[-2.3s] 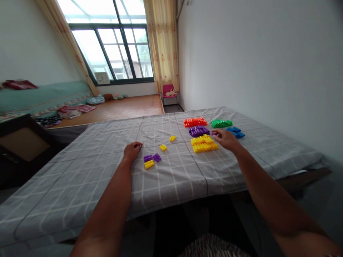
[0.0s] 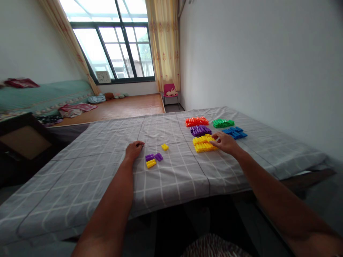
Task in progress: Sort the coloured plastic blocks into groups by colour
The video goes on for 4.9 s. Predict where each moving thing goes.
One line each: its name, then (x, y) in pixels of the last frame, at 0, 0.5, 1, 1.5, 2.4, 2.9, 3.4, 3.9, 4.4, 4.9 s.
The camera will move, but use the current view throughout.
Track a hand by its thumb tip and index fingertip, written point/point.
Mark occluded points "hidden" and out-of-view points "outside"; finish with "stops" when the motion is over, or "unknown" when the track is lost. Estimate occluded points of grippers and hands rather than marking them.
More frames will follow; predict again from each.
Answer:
yellow plastic block: (165, 147) (165, 147) (165, 147) (165, 147) (165, 147) (165, 147) (165, 147) (164, 147) (206, 136) hidden
right hand: (211, 141)/(213, 139) (209, 132)/(212, 133) (209, 135)/(212, 138) (211, 136)/(213, 136) (212, 138)/(210, 137) (212, 139)/(211, 137) (212, 130)/(211, 129) (166, 151)/(160, 148) (207, 141)/(202, 131) (205, 143)/(199, 135)

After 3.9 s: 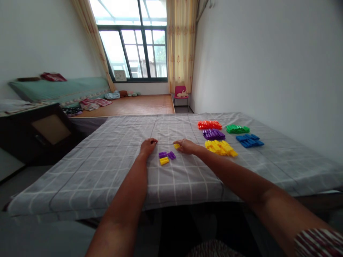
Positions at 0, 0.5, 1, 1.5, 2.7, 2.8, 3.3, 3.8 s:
yellow plastic block: (177, 146) (221, 139) hidden hidden hidden hidden hidden hidden
yellow plastic block: (164, 161) (164, 161) (164, 161) (162, 160) (231, 137) (228, 140) hidden hidden
right hand: (178, 149)/(172, 146) (222, 144)/(217, 134) (219, 146)/(213, 137) (160, 166)/(161, 159) (234, 140)/(229, 136) (232, 143)/(226, 138) (211, 141)/(206, 139) (179, 155)/(172, 155)

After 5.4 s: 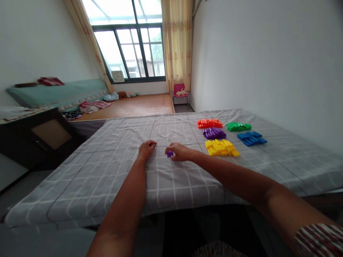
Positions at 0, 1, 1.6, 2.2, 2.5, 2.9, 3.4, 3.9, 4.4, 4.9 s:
bunch of yellow blocks: (221, 148) (221, 148) (221, 148) (221, 148) (221, 148) (221, 148) (222, 147) (181, 141) (162, 148) (169, 146)
bunch of blue blocks: (252, 138) (252, 138) (252, 138) (252, 138) (252, 138) (252, 138) (229, 140) (188, 133) (161, 133) (164, 132)
bunch of purple blocks: (214, 133) (214, 133) (214, 133) (214, 133) (214, 133) (214, 133) (214, 133) (205, 126) stops
left hand: (153, 145)/(156, 144) (152, 145)/(155, 144) (167, 144)/(167, 141) (168, 144)/(168, 140) (167, 142)/(167, 140) (201, 150)/(199, 138) (220, 157)/(214, 137) (183, 147)/(180, 136) (146, 141)/(142, 138) (156, 136)/(152, 131)
right hand: (169, 156)/(166, 151) (224, 127)/(220, 126) (235, 134)/(229, 132) (232, 137)/(228, 136) (237, 132)/(232, 130) (258, 141)/(254, 128) (234, 150)/(226, 136) (188, 143)/(185, 132) (160, 120)/(158, 122) (234, 111)/(231, 113)

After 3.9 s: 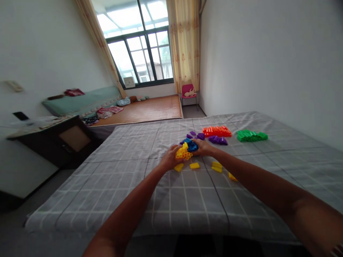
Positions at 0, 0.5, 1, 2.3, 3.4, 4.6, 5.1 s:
bunch of yellow blocks: (183, 153) (164, 158) (171, 158) (153, 161) (146, 159) (159, 168) (147, 168)
bunch of blue blocks: (190, 145) (161, 146) (165, 143) (165, 143) (157, 142) hidden hidden
bunch of purple blocks: (209, 138) (206, 140) (206, 140) (184, 138) (180, 156) stops
bunch of green blocks: (252, 136) (252, 136) (248, 136) (186, 148) (164, 147) (160, 156) (160, 156)
bunch of orange blocks: (217, 131) (217, 131) (217, 131) (217, 131) (208, 130) (180, 145) (154, 151)
heap of mixed coloured blocks: hidden hidden hidden hidden hidden (172, 152) (152, 158)
left hand: (185, 161)/(182, 147) (148, 152)/(145, 148) (157, 148)/(153, 142) (174, 157)/(178, 156) (172, 151)/(173, 144) (173, 139)/(176, 137) (133, 153)/(137, 150)
right hand: (191, 155)/(188, 142) (160, 132)/(159, 133) (244, 120)/(242, 121) (192, 154)/(186, 140) (226, 132)/(225, 118) (179, 144)/(178, 135) (140, 146)/(143, 142)

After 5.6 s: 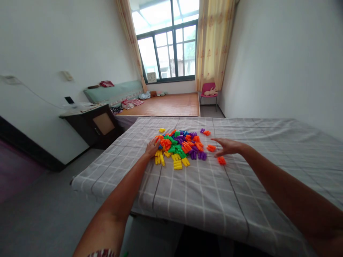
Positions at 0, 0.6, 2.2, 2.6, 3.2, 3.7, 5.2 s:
bunch of yellow blocks: (169, 158) (178, 162) (179, 160) (179, 160) (179, 160) (179, 160) (178, 154)
bunch of green blocks: (176, 148) (184, 147) (196, 151) (196, 151) (196, 151) (196, 151) hidden
bunch of orange blocks: (190, 146) (196, 145) (208, 146) (208, 146) (208, 146) (208, 146) hidden
heap of mixed coloured blocks: (180, 147) (188, 147) (195, 148) stops
left hand: (159, 141)/(160, 138) (176, 136)/(176, 133) (191, 128)/(194, 130) (161, 136)/(160, 134) (166, 135)/(162, 132) (165, 136)/(162, 132) (194, 181)/(204, 165)
right hand: (214, 156)/(209, 140) (214, 156)/(208, 141) (227, 144)/(225, 143) (233, 134)/(228, 134) unknown

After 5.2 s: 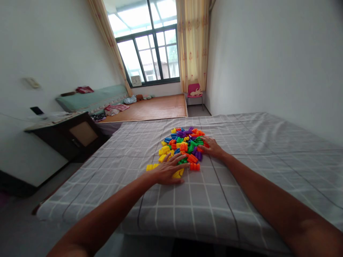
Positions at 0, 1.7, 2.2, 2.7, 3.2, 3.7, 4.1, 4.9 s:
bunch of yellow blocks: (165, 157) (154, 157) (154, 157) (154, 157) (154, 157) (155, 168) (165, 155) (165, 156)
heap of mixed coloured blocks: (182, 148) (174, 143) (172, 143) (172, 142) (171, 142) (170, 145) (174, 144) (175, 143)
left hand: (183, 182)/(191, 165) (196, 149)/(196, 150) (195, 149)/(195, 150) (192, 149)/(191, 149) (190, 155)/(193, 152) (154, 139)/(158, 141) (157, 132)/(162, 133) (153, 141)/(156, 142)
right hand: (199, 147)/(198, 139) (220, 141)/(217, 138) unknown

